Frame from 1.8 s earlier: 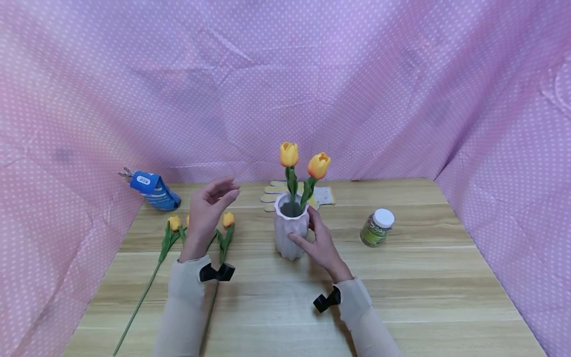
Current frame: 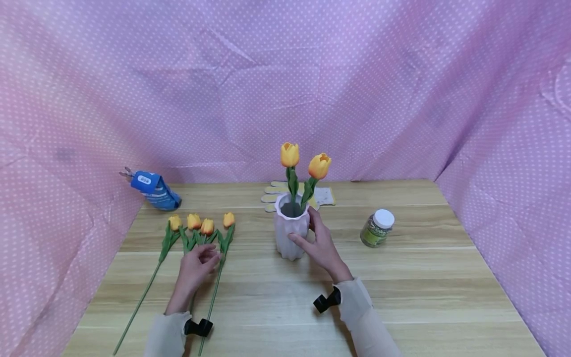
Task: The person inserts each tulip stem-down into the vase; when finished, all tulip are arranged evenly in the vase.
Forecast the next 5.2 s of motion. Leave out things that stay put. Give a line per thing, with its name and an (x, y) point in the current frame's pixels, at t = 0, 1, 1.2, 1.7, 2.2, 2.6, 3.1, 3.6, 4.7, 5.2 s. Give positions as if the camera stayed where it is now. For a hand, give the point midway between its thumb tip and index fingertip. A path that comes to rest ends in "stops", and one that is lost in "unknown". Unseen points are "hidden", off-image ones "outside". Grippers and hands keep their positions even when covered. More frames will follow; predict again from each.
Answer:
yellow-orange artificial tulip: (222, 258) (222, 258) (223, 258) (222, 258) (221, 257) (220, 254) (218, 251) (213, 249) (203, 242) (201, 240)
left hand: (214, 253) (219, 270) (219, 272) (217, 272) (217, 271) (216, 265) (215, 260) (210, 256) (204, 251) (205, 250)

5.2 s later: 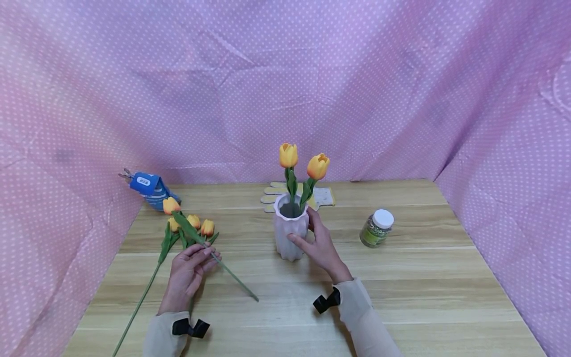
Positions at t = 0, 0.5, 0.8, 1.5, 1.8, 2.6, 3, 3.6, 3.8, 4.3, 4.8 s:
yellow-orange artificial tulip: (200, 241) (196, 238) (194, 238) (189, 234) (186, 232) (180, 222) (178, 214) (185, 202) (189, 199) (197, 193) (204, 188)
left hand: (204, 251) (201, 247) (201, 245) (194, 239) (190, 235) (183, 224) (181, 216) (190, 203) (194, 200) (205, 194) (215, 191)

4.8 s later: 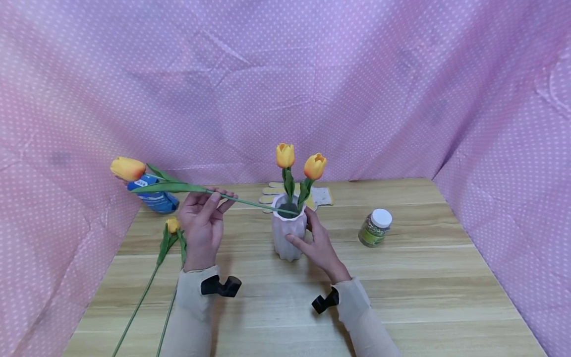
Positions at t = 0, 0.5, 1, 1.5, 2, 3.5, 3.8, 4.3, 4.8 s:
yellow-orange artificial tulip: (201, 189) (202, 188) (213, 187) (225, 187) (239, 188) (251, 193) (263, 199) (279, 207) (279, 207)
left hand: (212, 192) (215, 190) (227, 192) (244, 193) (255, 198) (245, 199) (233, 197) (210, 194) (168, 202)

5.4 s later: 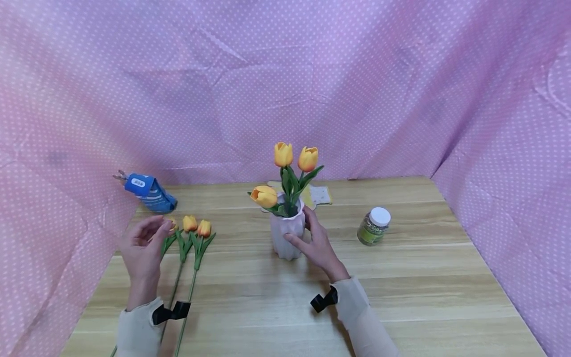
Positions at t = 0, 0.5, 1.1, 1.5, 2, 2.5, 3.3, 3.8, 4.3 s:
left hand: (160, 221) (173, 241) (187, 255) (191, 261) (193, 273) (194, 277) (194, 274) (192, 267) (190, 258)

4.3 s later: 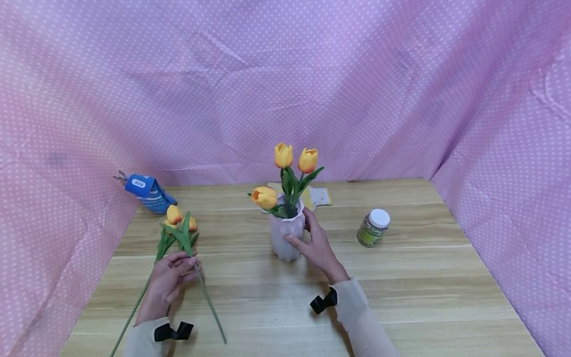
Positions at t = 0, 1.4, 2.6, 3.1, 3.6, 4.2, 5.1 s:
yellow-orange artificial tulip: (191, 256) (182, 249) (170, 231) (180, 219) (186, 209) (186, 202) (190, 199)
left hand: (190, 259) (181, 252) (164, 230) (174, 219) (182, 208) (186, 201) (202, 197)

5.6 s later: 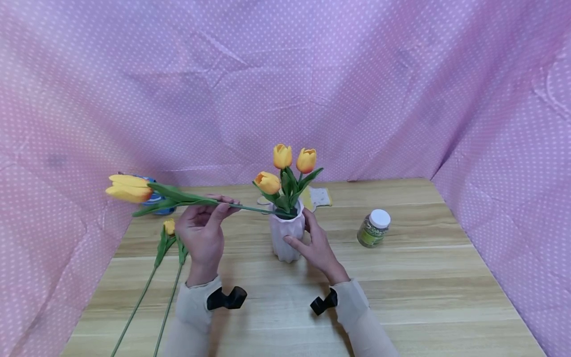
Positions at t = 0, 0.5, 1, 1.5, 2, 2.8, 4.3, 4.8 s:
yellow-orange artificial tulip: (203, 201) (215, 201) (234, 200) (247, 198) (256, 198) (262, 200) (270, 203) (268, 197)
left hand: (221, 201) (235, 203) (248, 203) (253, 205) (230, 200) (247, 214) (267, 226) (270, 217)

